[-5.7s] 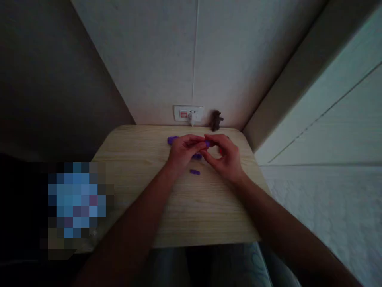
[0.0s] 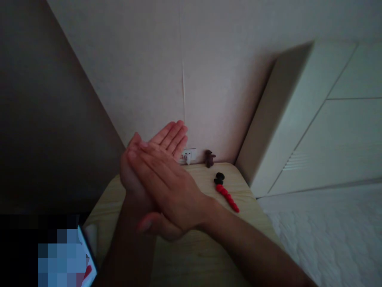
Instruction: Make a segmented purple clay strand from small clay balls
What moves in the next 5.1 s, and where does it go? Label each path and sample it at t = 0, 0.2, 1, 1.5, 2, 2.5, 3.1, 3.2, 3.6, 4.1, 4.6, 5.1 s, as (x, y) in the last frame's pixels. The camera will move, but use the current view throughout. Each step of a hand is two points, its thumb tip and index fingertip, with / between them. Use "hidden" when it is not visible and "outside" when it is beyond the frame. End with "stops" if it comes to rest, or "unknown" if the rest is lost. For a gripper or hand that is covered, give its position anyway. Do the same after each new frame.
small purple clay ball: hidden hidden (208, 128) (223, 130) (214, 162) (209, 184) (206, 189) (205, 188) (202, 185) (204, 185) (205, 186) (207, 186)
left hand: (143, 129)/(176, 120) (185, 136)/(203, 125) (160, 135)/(179, 132) (180, 145)/(187, 141) (182, 172)/(184, 171) (174, 180)/(178, 180) stops
right hand: (127, 220)/(127, 158) (194, 155)/(173, 130) (205, 130)/(199, 117) (214, 130)/(218, 134) (195, 184)/(198, 185) (208, 176)/(205, 186) (206, 181)/(200, 189) (202, 184)/(199, 188) (203, 184)/(199, 179) (205, 183)/(205, 182) (203, 185)/(201, 180) (201, 188)/(205, 186)

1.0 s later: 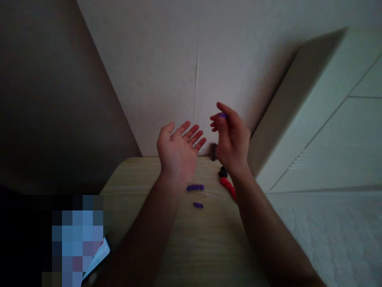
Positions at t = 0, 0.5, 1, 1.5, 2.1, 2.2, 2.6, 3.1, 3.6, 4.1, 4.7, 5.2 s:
small purple clay ball: (223, 116) (237, 120) (223, 153) (214, 175) (211, 179) stops
left hand: (173, 121)/(191, 120) (191, 132)/(198, 129) (190, 161)/(192, 160) (180, 169)/(184, 169) stops
right hand: (220, 118)/(213, 105) (228, 119)/(231, 124) (202, 173)/(204, 174) (214, 167)/(210, 177) (212, 171)/(205, 179) (208, 174)/(204, 178) (209, 175)/(204, 170) (211, 174)/(210, 173) (209, 175)/(206, 171) (207, 178)/(210, 177) stops

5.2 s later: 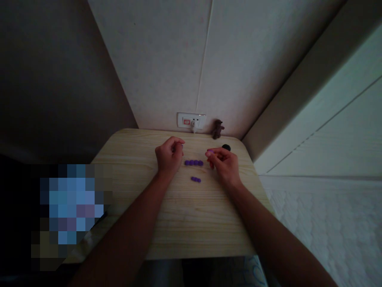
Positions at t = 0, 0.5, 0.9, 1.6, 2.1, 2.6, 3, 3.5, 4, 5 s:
right hand: (207, 150)/(208, 152) (208, 151)/(208, 153) (215, 147)/(209, 152) (211, 149)/(204, 149) (203, 156)/(208, 153) (209, 152)/(207, 148) (205, 155)/(208, 154) (204, 156)/(206, 149) (209, 151)/(207, 149) (211, 153)/(210, 153)

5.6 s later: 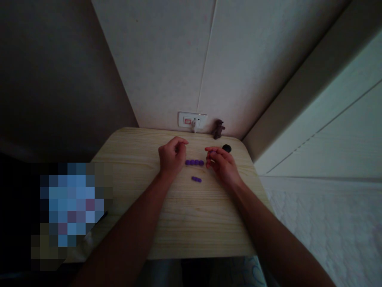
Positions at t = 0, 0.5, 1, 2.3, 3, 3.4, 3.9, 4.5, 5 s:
small purple clay ball: (213, 154) (216, 155) hidden hidden (212, 151) (216, 151) (206, 151) stops
long segmented purple clay strand: (194, 163) (194, 163) (194, 163) (194, 163) (196, 162) (195, 154) (194, 152) stops
left hand: (182, 145)/(188, 145) (182, 144)/(188, 145) (182, 144)/(188, 145) (183, 145)/(188, 146) (200, 165)/(201, 161) (201, 156)/(202, 153) stops
right hand: (210, 153)/(207, 151) (216, 151)/(213, 154) (210, 150)/(211, 159) (212, 148)/(207, 155) (214, 147)/(211, 151) (216, 150)/(214, 147) (205, 156)/(206, 148) stops

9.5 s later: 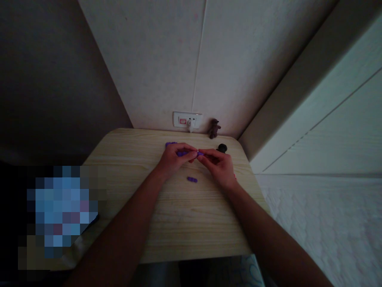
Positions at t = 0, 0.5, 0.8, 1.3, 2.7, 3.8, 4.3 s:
long segmented purple clay strand: (185, 152) (187, 153) (188, 153) (188, 153) (187, 154) (189, 156) (187, 162)
left hand: (199, 154)/(198, 153) (201, 156)/(198, 151) (201, 156)/(198, 152) (199, 156)/(198, 152) (199, 157)/(198, 152) (162, 134)/(168, 136) (179, 145)/(182, 144)

